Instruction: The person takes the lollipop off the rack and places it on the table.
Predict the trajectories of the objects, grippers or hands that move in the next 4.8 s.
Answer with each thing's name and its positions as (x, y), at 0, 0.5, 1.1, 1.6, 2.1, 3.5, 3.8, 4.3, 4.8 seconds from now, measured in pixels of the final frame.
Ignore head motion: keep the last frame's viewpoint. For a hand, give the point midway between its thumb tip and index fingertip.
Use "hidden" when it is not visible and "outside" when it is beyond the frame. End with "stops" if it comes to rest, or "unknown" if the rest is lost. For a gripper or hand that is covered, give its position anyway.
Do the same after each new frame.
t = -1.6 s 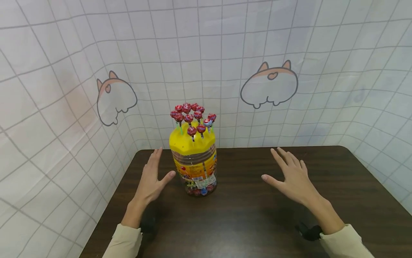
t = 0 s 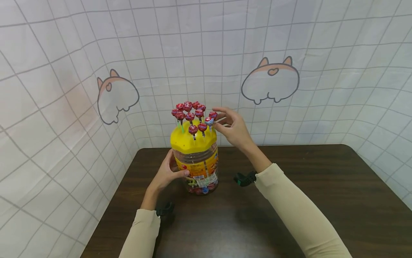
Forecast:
red lollipop with green stick: (213, 115) (213, 115) (215, 105) (226, 115) (238, 140) (241, 161) (239, 163) (238, 162) (233, 158)
right hand: (212, 118) (211, 116) (214, 108) (224, 117) (235, 140) (238, 162) (237, 164) (236, 162) (231, 159)

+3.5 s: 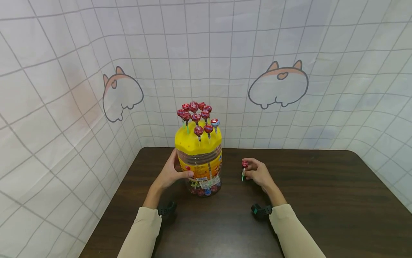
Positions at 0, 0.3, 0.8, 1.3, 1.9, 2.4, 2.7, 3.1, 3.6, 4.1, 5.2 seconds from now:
red lollipop with green stick: (245, 164) (243, 166) (242, 164) (237, 160) (235, 161) (234, 161) (233, 161) (236, 164) stops
blue lollipop with yellow stick: (215, 123) (215, 123) (215, 123) (215, 123) (215, 123) (215, 123) (215, 123) (215, 123) (215, 123) (215, 123) (245, 127)
right hand: (241, 165) (241, 166) (239, 165) (235, 161) (233, 161) (233, 162) (232, 162) (236, 158) (224, 132) (216, 125) (241, 129)

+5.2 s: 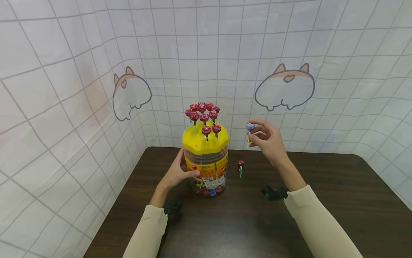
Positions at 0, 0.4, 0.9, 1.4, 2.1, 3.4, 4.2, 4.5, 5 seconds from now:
blue lollipop with yellow stick: (250, 127) (254, 142) (252, 154) (248, 162) (248, 163) (246, 164) stops
right hand: (246, 129) (250, 143) (249, 155) (246, 163) (245, 164) (245, 165) (239, 137) (225, 132) (216, 132)

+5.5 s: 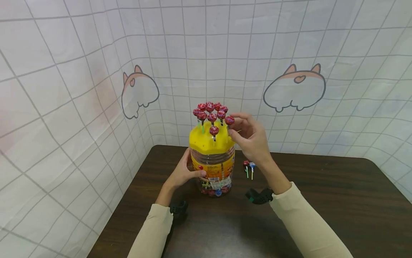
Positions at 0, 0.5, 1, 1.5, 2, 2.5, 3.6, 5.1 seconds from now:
red lollipop with yellow stick: (229, 120) (246, 129) (257, 142) (262, 152) (263, 159) (262, 164) (261, 164) (260, 166)
right hand: (228, 124) (243, 133) (253, 145) (256, 155) (257, 161) (257, 165) (257, 166) (235, 134)

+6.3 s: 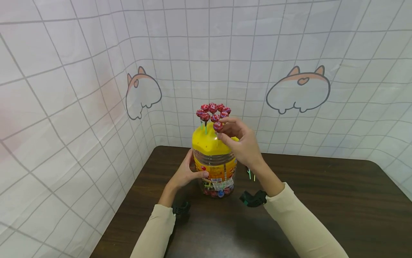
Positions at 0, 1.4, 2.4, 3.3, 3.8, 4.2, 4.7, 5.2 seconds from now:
red lollipop with yellow stick: (218, 127) (264, 138) (271, 143) (271, 158) (270, 164) stops
right hand: (218, 129) (260, 139) (266, 142) (266, 159) (265, 163) stops

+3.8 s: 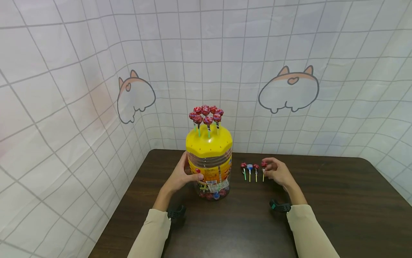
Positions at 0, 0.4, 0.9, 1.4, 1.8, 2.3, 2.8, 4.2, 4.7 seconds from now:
red lollipop with yellow stick: (217, 118) (217, 118) (217, 118) (217, 118) (217, 118) (217, 118) (217, 118) (235, 107) (255, 125)
right hand: (260, 164) (260, 165) (260, 167) (260, 167) (259, 166) (260, 163) (240, 133) (234, 111) (252, 127)

